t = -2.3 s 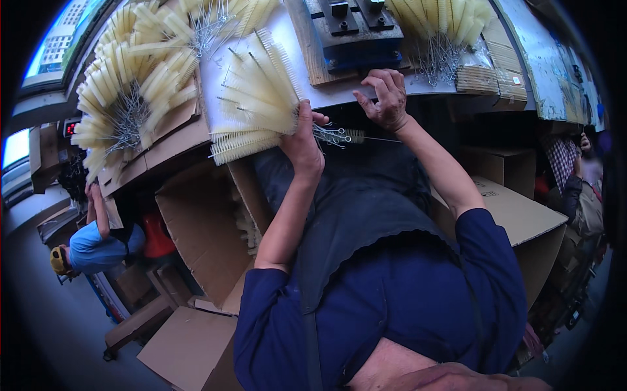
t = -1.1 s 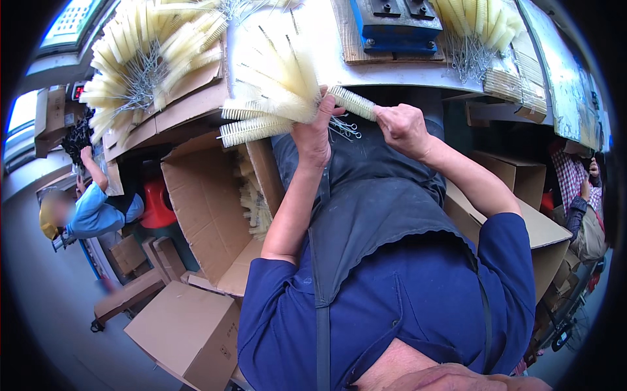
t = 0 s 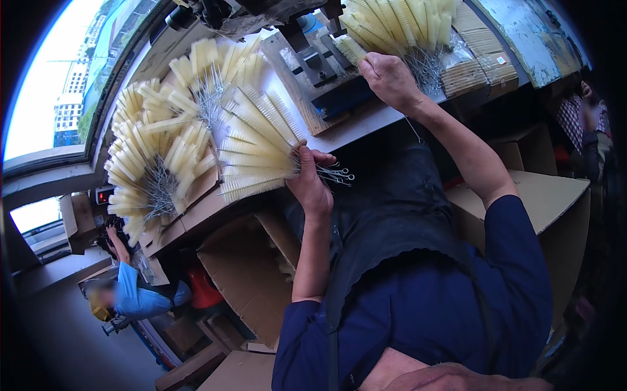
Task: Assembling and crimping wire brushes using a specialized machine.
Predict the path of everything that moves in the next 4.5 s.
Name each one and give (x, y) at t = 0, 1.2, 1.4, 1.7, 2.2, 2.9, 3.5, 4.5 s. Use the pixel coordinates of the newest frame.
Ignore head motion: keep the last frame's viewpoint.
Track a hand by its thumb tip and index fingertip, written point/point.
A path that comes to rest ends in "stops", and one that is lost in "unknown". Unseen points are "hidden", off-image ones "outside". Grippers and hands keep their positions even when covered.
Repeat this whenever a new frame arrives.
bunch of cream wire brushes: (266, 149) (279, 144) (299, 137) (262, 171) (262, 160) (260, 162) (265, 156) (288, 138)
cream wire-handled brush: hidden hidden (332, 106) (342, 86) (320, 66) (330, 91) (360, 72) hidden
left hand: (303, 149)/(308, 144) (326, 144)/(324, 143) (352, 148)/(350, 146) (307, 159)/(316, 160) (306, 154)/(314, 156) (294, 159)/(302, 154) (304, 154)/(305, 150) (340, 139)/(339, 140)
right hand: (361, 62)/(369, 68) (358, 47)/(366, 40) (318, 108)/(321, 111) (333, 69)/(331, 86) (321, 48)/(315, 69) (322, 73)/(310, 91) (353, 48)/(346, 68) (316, 98)/(315, 93)

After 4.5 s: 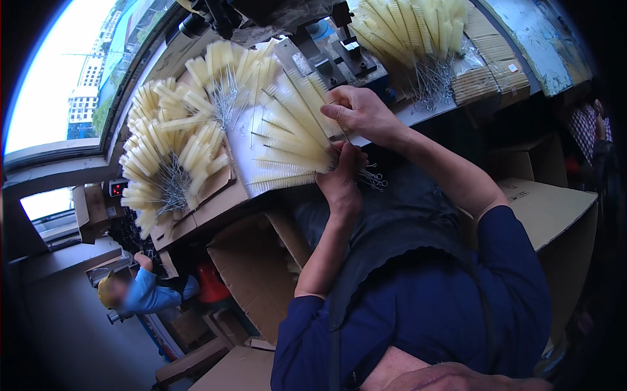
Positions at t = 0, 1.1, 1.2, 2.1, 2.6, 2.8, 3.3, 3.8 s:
bunch of cream wire brushes: (299, 142) (273, 157) (273, 159) (278, 150) (279, 139) (265, 147) (276, 145) (311, 153)
cream wire-handled brush: (329, 104) (340, 91) (325, 73) (371, 78) (375, 72) (364, 78) (373, 54) hidden
left hand: (349, 145)/(348, 145) (316, 154)/(323, 155) (315, 155)/(321, 156) (314, 154)/(319, 150) (313, 149)/(319, 141) (296, 156)/(301, 145) (316, 159)/(313, 150) (352, 159)/(354, 156)
right hand: (326, 104)/(326, 98) (332, 65)/(325, 87) (334, 55)/(321, 85) (365, 65)/(360, 82) (364, 57)/(364, 71) (354, 64)/(354, 81) (362, 53)/(376, 35) (354, 82)/(344, 96)

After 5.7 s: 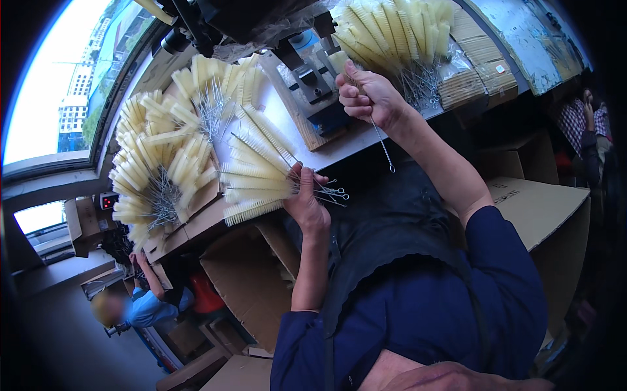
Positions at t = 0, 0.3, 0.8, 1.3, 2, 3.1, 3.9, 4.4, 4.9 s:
bunch of cream wire brushes: (263, 170) (262, 170) (258, 175) (262, 171) (293, 156) (258, 182) (259, 176) (257, 178) (289, 170)
cream wire-handled brush: (354, 86) (356, 84) (359, 83) (388, 43) hidden hidden hidden hidden hidden
cream wire-handled brush: hidden hidden hidden hidden (322, 117) (304, 104) (360, 86) (367, 80) hidden
cream wire-handled brush: hidden hidden hidden hidden hidden hidden hidden (267, 128) (320, 114)
left hand: (307, 170)/(301, 165) (306, 169)/(300, 163) (301, 171)/(296, 166) (304, 171)/(299, 164) (343, 164)/(341, 156) (297, 175)/(300, 169) (292, 172)/(299, 161) (296, 172)/(296, 161) (333, 162)/(327, 150)
right hand: (349, 62)/(340, 83) (347, 59)/(344, 78) (353, 67)/(351, 83) (376, 36)/(381, 47) (314, 121)/(314, 130) (290, 88)/(285, 101) (351, 63)/(350, 82) (357, 60)/(357, 80) (333, 105)/(337, 94)

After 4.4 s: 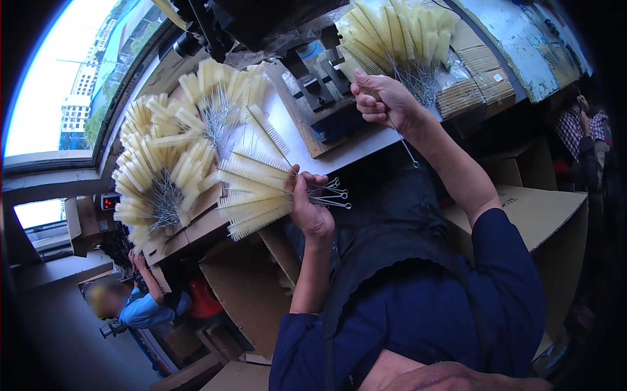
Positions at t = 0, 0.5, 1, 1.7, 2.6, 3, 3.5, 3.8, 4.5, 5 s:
bunch of cream wire brushes: (261, 184) (291, 176) (274, 211) (258, 197) (260, 194) (262, 186) (261, 183) (265, 189) (281, 191) (262, 197)
cream wire-handled brush: (271, 135) (323, 123) (356, 102) (316, 92) (320, 108) (360, 94) (362, 92) (375, 75) hidden hidden
cream wire-handled brush: hidden hidden hidden hidden hidden (279, 146) (283, 141) (298, 135) (339, 116) (324, 111)
left hand: (298, 179)/(299, 168) (335, 169)/(329, 158) (312, 194)/(314, 187) (293, 181)/(292, 173) (297, 181)/(296, 178) (303, 179)/(299, 175) (306, 177)/(300, 172) (313, 177)/(305, 171) (329, 178)/(327, 172) (303, 182)/(307, 174)
right hand: (359, 70)/(359, 90) (335, 114)/(339, 104) (355, 87)/(335, 96) (324, 80)/(309, 104) (310, 94)/(311, 113) (356, 79)/(354, 96) (353, 76)/(353, 93) (369, 58)/(364, 76) (328, 100)/(321, 114) (308, 86)/(303, 104)

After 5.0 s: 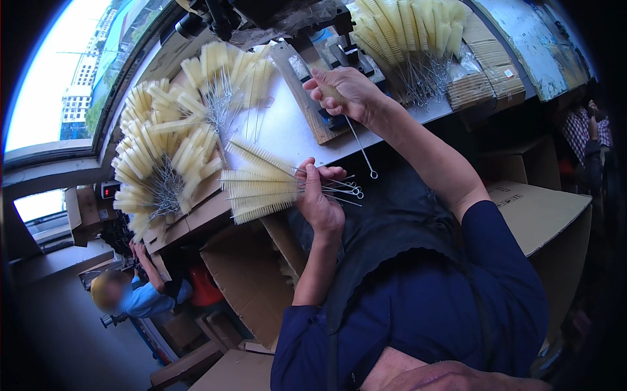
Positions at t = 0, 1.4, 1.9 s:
bunch of cream wire brushes: (266, 184) (269, 169) (272, 166)
cream wire-handled brush: (332, 96) (370, 83) (385, 56)
left hand: (308, 169)/(313, 160) (306, 159)/(311, 151) (314, 158)/(312, 146)
right hand: (316, 70)/(310, 88) (358, 59)/(358, 76) (377, 42)/(374, 54)

